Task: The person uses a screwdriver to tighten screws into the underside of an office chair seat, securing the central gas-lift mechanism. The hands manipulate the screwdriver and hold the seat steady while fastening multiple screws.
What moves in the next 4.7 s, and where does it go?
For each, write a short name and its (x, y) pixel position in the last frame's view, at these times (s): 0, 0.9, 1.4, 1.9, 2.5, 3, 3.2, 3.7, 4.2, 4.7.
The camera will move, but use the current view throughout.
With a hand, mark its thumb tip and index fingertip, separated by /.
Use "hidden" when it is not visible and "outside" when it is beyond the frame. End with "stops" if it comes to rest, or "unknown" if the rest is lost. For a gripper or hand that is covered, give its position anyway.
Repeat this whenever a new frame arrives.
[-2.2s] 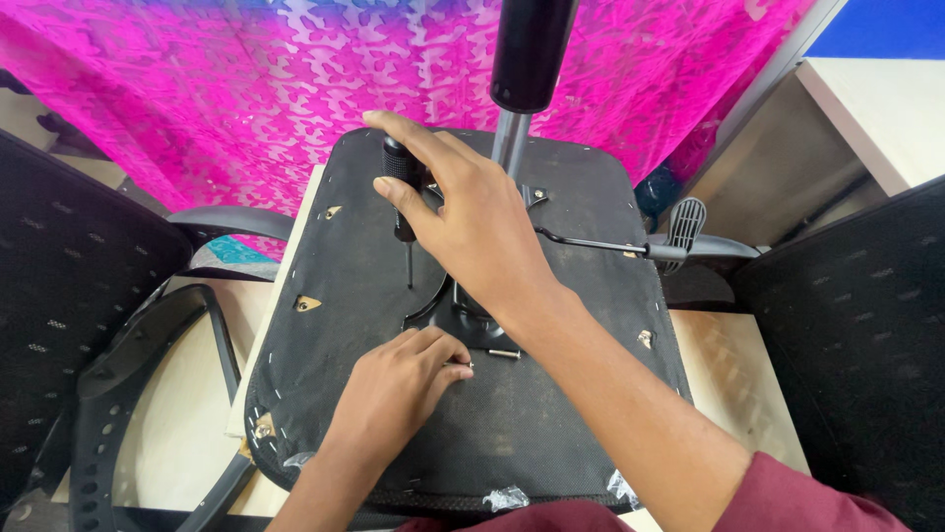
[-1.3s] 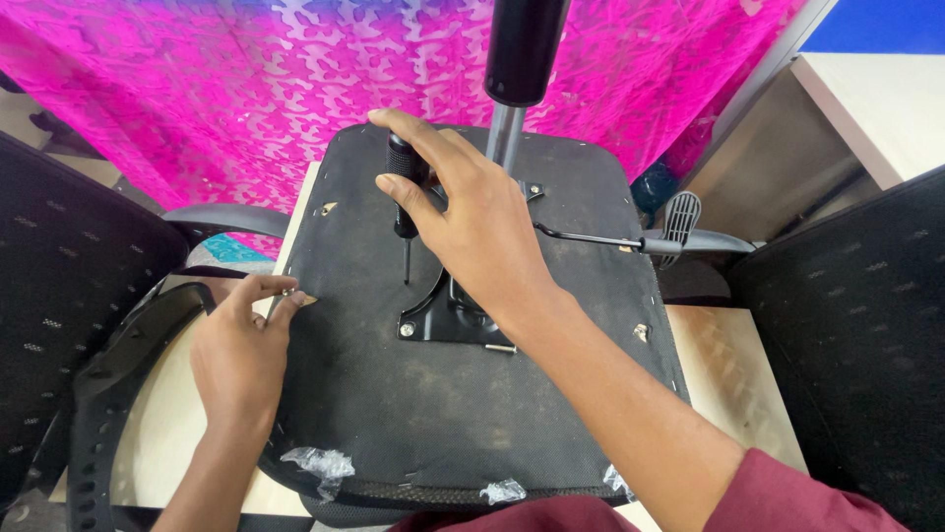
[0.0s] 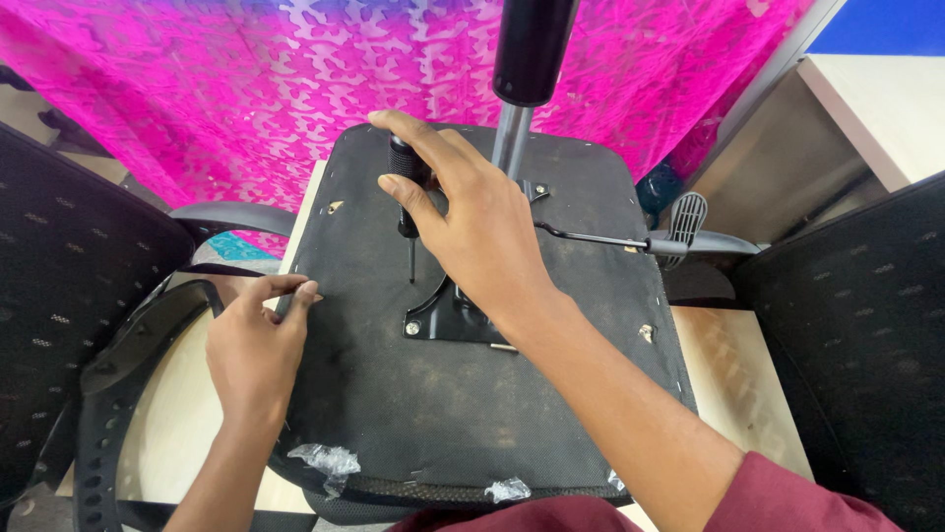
black-handled screwdriver: (408, 201) (409, 200) (380, 185) (322, 212) (305, 211) (282, 214) (282, 219) (256, 212) (282, 220) (251, 213)
left hand: (311, 291)/(301, 289) (305, 291)/(302, 272) (308, 293)/(296, 279) (312, 292)/(298, 283) (312, 289)/(299, 280) (314, 298)/(302, 273) (324, 292)/(291, 266) (281, 247)/(247, 217) (307, 249)/(256, 221) (287, 244)/(261, 214)
right hand: (378, 185)/(377, 113) (384, 181)/(386, 114) (363, 171)/(372, 102) (300, 202)/(304, 137) (282, 199)/(276, 111) (254, 186)/(226, 104) (240, 201)/(222, 132) (229, 193)/(192, 118) (235, 201)/(218, 144) (216, 191)/(171, 122)

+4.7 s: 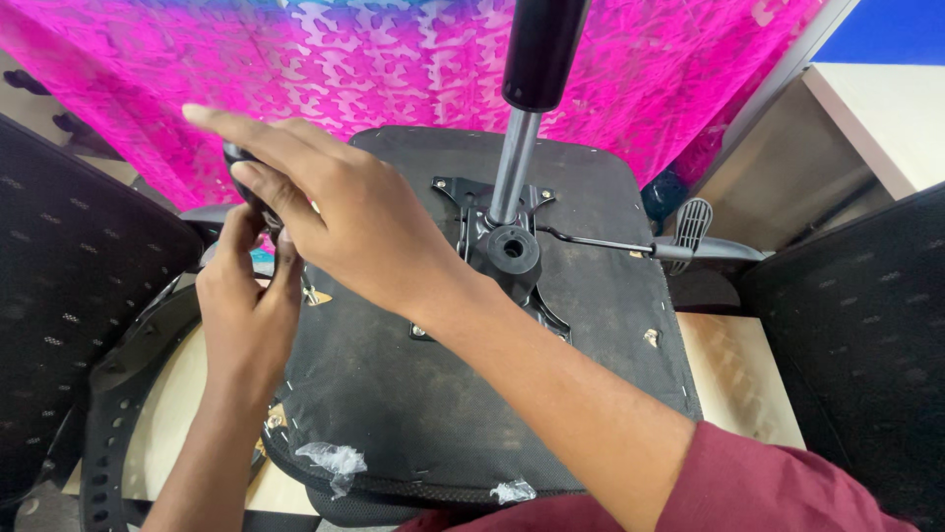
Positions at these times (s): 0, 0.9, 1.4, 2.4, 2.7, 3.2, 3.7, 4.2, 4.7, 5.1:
black-handled screwdriver: (264, 207) (262, 214) (282, 209) (285, 204) (280, 205) (254, 210) (264, 218) (252, 226) (264, 218) (256, 216)
left hand: (298, 239)/(273, 210) (302, 241)/(262, 211) (310, 247)/(259, 203) (299, 242)/(246, 209) (305, 244)/(248, 216) (300, 255)/(261, 217) (292, 251)/(240, 221) (290, 271)/(236, 223) (295, 252)/(253, 227) (302, 247)/(263, 207)
right hand: (233, 184)/(192, 116) (215, 174)/(191, 108) (221, 206)/(207, 150) (227, 199)/(196, 139) (228, 208)/(207, 153) (216, 198)/(180, 127) (219, 225)/(187, 160) (212, 215)/(177, 150) (223, 208)/(191, 163) (225, 210)/(177, 142)

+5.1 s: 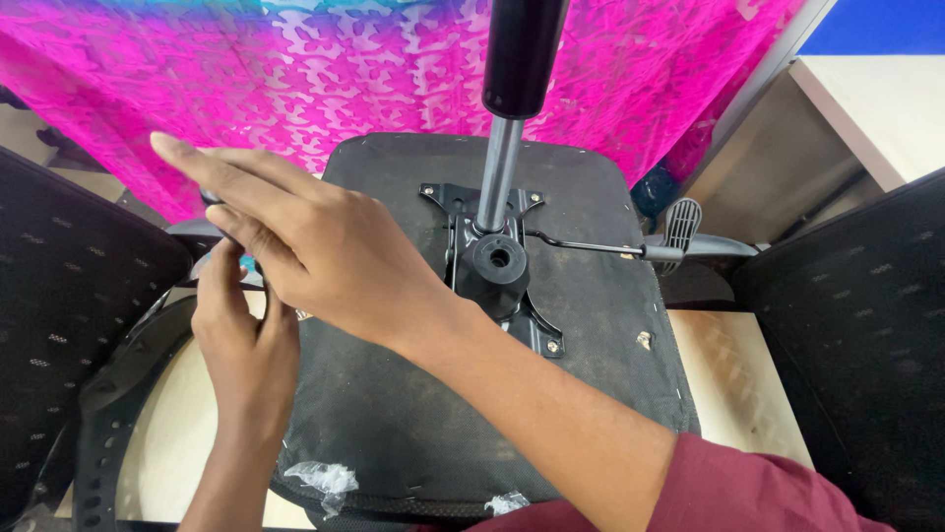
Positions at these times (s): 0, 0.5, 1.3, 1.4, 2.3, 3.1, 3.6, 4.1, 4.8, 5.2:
black-handled screwdriver: (239, 231) (250, 233) (240, 231) (251, 233) (253, 222) (261, 222) (254, 228) (267, 232) stops
left hand: (288, 259)/(248, 221) (282, 265)/(236, 246) (292, 273)/(224, 220) (289, 259)/(232, 235) (274, 258)/(240, 223) (278, 261)/(243, 237) (284, 263)/(246, 233) (284, 266)/(248, 246) (293, 263)/(267, 230) (292, 250)/(265, 223)
right hand: (206, 226)/(156, 162) (205, 236)/(163, 178) (203, 229)/(164, 167) (206, 237)/(166, 170) (208, 220)/(176, 170) (207, 217)/(185, 161) (212, 214)/(185, 157) (232, 234)/(204, 183) (238, 210)/(202, 145) (243, 204)/(206, 142)

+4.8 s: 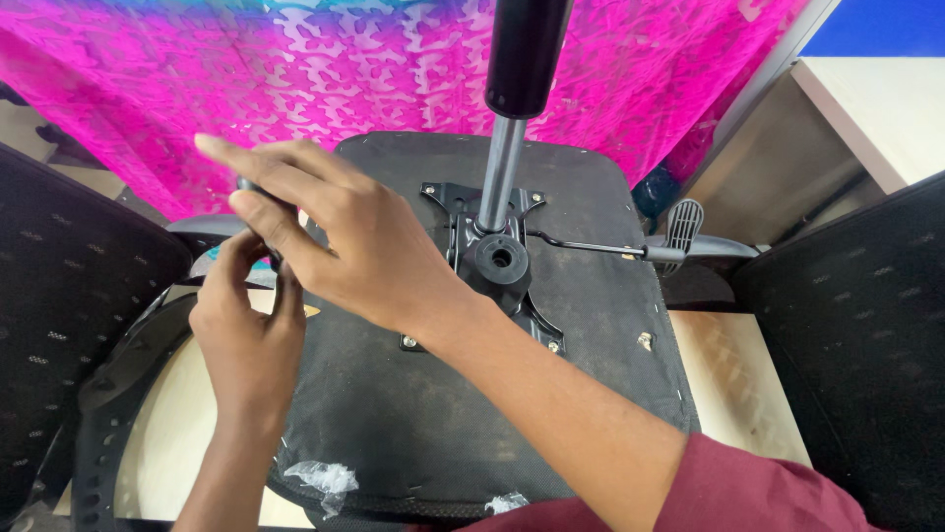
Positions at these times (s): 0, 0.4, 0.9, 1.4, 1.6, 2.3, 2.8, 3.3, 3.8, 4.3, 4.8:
left hand: (294, 264)/(268, 230) (293, 250)/(266, 223) (292, 257)/(252, 236) (288, 250)/(260, 220) (290, 255)/(258, 229) (290, 261)/(268, 232) (292, 266)/(245, 219) (293, 264)/(261, 234) (294, 259)/(246, 218) (299, 262)/(258, 237) (285, 261)/(256, 229)
right hand: (239, 210)/(203, 144) (244, 204)/(207, 142) (235, 229)/(217, 176) (232, 208)/(201, 148) (230, 211)/(213, 139) (228, 220)/(212, 144) (223, 221)/(197, 175) (229, 231)/(207, 168) (233, 211)/(213, 159) (246, 232)/(222, 180) (222, 214)/(195, 156)

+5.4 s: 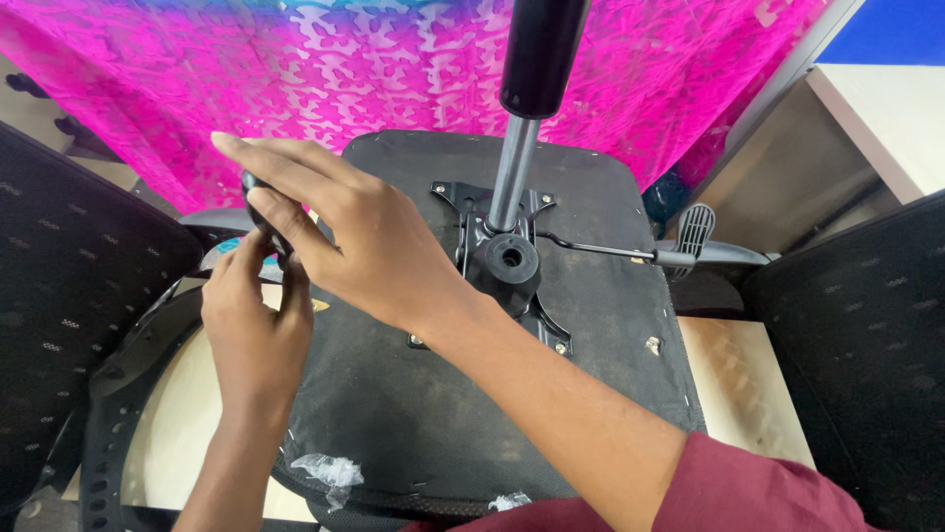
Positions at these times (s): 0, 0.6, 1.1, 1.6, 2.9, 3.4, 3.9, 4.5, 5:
left hand: (302, 256)/(279, 221) (306, 271)/(263, 246) (297, 262)/(275, 235) (309, 272)/(271, 249) (295, 257)/(266, 230) (300, 268)/(262, 236) (347, 316)/(267, 268) stops
right hand: (234, 204)/(220, 150) (249, 231)/(236, 174) (238, 213)/(219, 141) (245, 239)/(228, 184) (248, 220)/(209, 165) (233, 219)/(208, 181) (243, 225)/(254, 175) (243, 220)/(247, 161) (237, 212)/(273, 166)

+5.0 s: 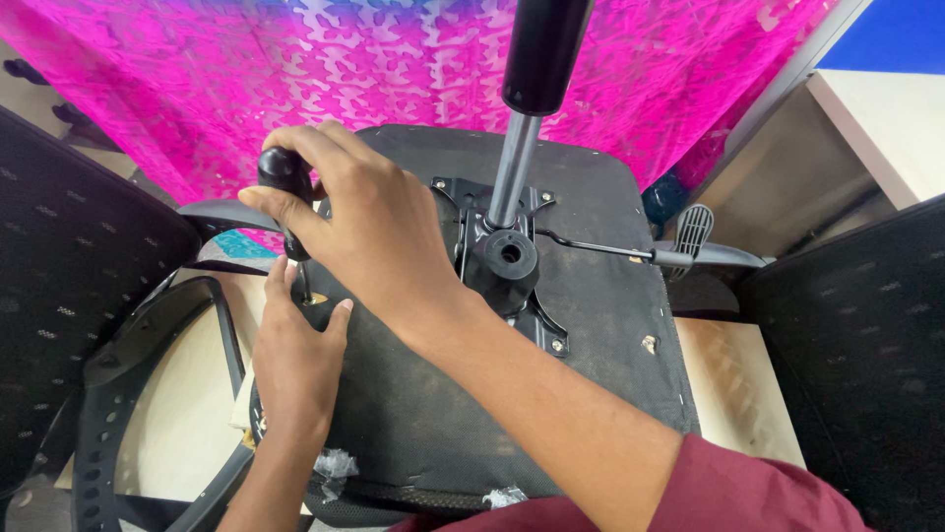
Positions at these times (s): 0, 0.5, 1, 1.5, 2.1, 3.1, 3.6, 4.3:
black-handled screwdriver: (292, 219) (313, 214) (429, 171) (432, 176) (435, 172) (446, 166) stops
silver screw: hidden hidden (511, 355) (526, 362) (509, 363) (333, 198) stops
left hand: (344, 302)/(273, 259) (344, 306)/(276, 261) (431, 323)/(430, 308) (523, 377)/(512, 368) (508, 371)/(499, 355) (339, 197)/(334, 183) (346, 193)/(333, 177) (349, 200)/(333, 172)
right hand: (238, 200)/(274, 154) (272, 203)/(314, 172) (435, 131)/(458, 120) (427, 138)/(454, 127) (432, 136)/(459, 127) stops

